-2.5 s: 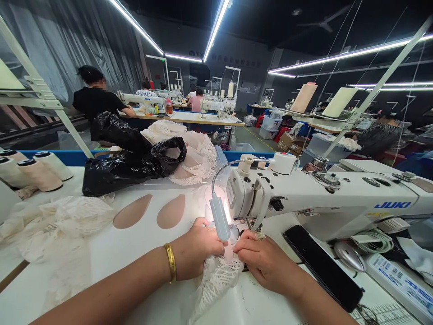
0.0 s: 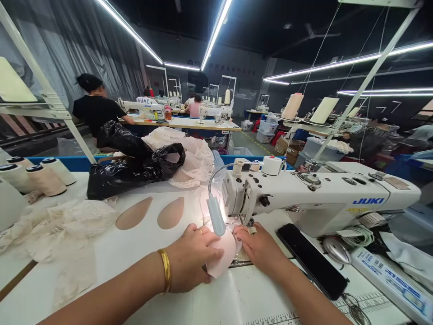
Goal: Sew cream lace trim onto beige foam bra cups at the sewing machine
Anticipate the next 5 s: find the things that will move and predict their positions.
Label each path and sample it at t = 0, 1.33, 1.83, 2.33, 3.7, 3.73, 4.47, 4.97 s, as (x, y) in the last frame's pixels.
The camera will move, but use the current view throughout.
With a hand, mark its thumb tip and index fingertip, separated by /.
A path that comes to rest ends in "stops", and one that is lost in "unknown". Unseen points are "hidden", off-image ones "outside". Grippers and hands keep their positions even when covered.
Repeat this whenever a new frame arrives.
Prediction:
foam bra cup with cream lace attached: (222, 252) (222, 258) (221, 246) (220, 243) (218, 237) stops
left hand: (209, 274)/(214, 263) (209, 259)/(210, 269) unknown
right hand: (247, 239)/(234, 239) (242, 248)/(225, 245) (249, 245)/(239, 253) (237, 239)/(229, 235) (241, 239)/(234, 238) (242, 238)/(236, 240) (244, 230)/(240, 230) (244, 232)/(240, 232)

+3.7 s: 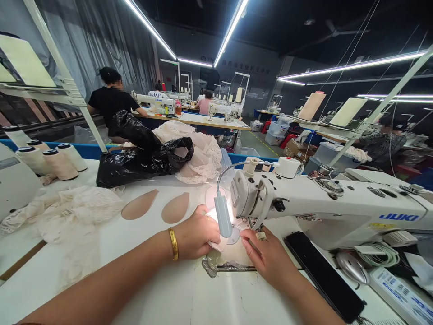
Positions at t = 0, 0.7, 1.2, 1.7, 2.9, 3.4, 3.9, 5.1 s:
foam bra cup with cream lace attached: (222, 237) (223, 236) (222, 236) (221, 236) (216, 221) (213, 209) hidden (205, 218)
right hand: (247, 240)/(241, 242) (250, 233)/(246, 233) (250, 234)/(246, 234) (251, 235)/(246, 237) (242, 252)/(232, 255) (240, 243)/(232, 240) stops

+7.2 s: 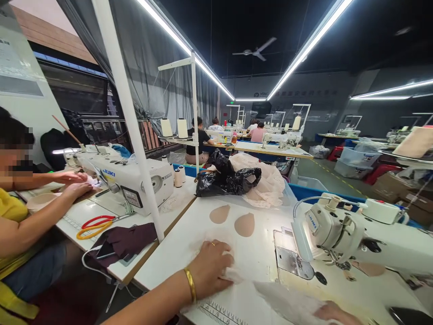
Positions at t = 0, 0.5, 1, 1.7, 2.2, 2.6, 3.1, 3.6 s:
cream lace piece: (271, 296) (288, 300) (310, 304) (253, 285) (261, 286) (246, 285) (253, 284) (238, 288)
dark metal thread snips: outside outside outside outside outside (305, 285) (303, 274) (271, 270)
left hand: (230, 283)/(232, 265) (226, 233)/(233, 206) (252, 290)/(254, 289) (251, 270)/(242, 269) (266, 273)/(255, 271) (244, 270)/(238, 268) (240, 250)/(236, 251) (244, 258)/(240, 260)

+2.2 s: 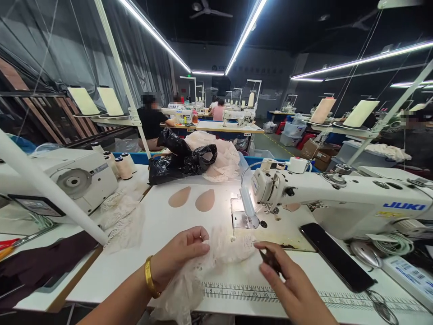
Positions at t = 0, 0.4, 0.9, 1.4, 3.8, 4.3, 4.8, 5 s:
cream lace piece: (210, 257) (195, 263) (201, 259) (184, 270) (154, 207) (224, 263) (217, 261) (220, 261)
dark metal thread snips: (269, 260) (241, 244) (240, 236) (216, 243) (282, 231) (293, 234) stops
left hand: (213, 245)/(206, 245) (189, 252)/(187, 251) (186, 234)/(185, 235) (187, 242)/(185, 245) (156, 200)/(158, 205) (219, 228)/(212, 240) (214, 228)/(203, 235) (185, 207)/(187, 201)
right hand: (261, 261)/(256, 250) (226, 245)/(237, 254) (226, 233)/(235, 248) (212, 244)/(214, 250) (272, 249)/(270, 241) (233, 235)/(231, 247) (237, 231)/(233, 248) (235, 228)/(233, 244)

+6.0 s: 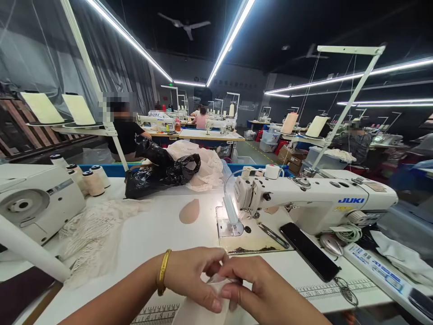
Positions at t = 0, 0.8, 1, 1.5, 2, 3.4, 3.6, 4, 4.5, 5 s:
cream lace piece: (206, 305) (210, 222) (208, 222) (208, 222) (208, 222) (209, 216) (207, 220) (202, 247) (204, 268) (209, 269)
beige teardrop foam cup: (203, 302) (223, 230) (227, 227) (230, 228) (230, 228) (227, 228) (227, 231) (212, 247) (206, 283) (212, 277)
left hand: (223, 319)/(229, 276) (213, 240)/(217, 246) (223, 238)/(220, 246) (227, 238)/(226, 245) (229, 238)/(231, 244) (228, 226)/(229, 229) (221, 231)/(227, 232) (185, 250)/(190, 241) (205, 249)/(207, 247) (210, 248)/(209, 244)
right hand: (224, 288)/(218, 290) (241, 238)/(230, 242) (245, 241)/(232, 243) (245, 243)/(234, 247) (247, 243)/(236, 248) (245, 234)/(238, 236) (240, 235)/(237, 237) (224, 242)/(226, 228) unknown

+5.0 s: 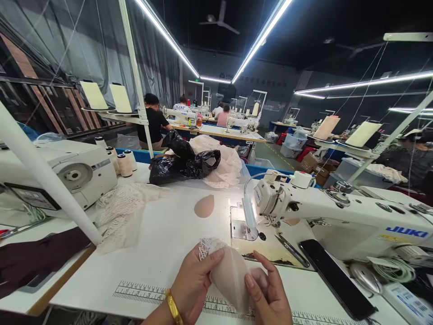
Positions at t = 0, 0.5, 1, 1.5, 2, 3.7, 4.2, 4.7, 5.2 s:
cream lace piece: (222, 266) (229, 268) (233, 266) (239, 270) (247, 268) (252, 258) (253, 244) (253, 240) (248, 240)
beige teardrop foam cup: (230, 277) (237, 272) (241, 268) (247, 251) (249, 249) (248, 244) (250, 236) (249, 232) (247, 239)
left hand: (226, 246)/(223, 242) (230, 249)/(230, 246) (241, 243)/(245, 249) (230, 260)/(236, 275) (230, 253)/(240, 264) (229, 237)/(239, 245) (238, 235)/(240, 243) (241, 238)/(243, 245) (237, 251)/(241, 244)

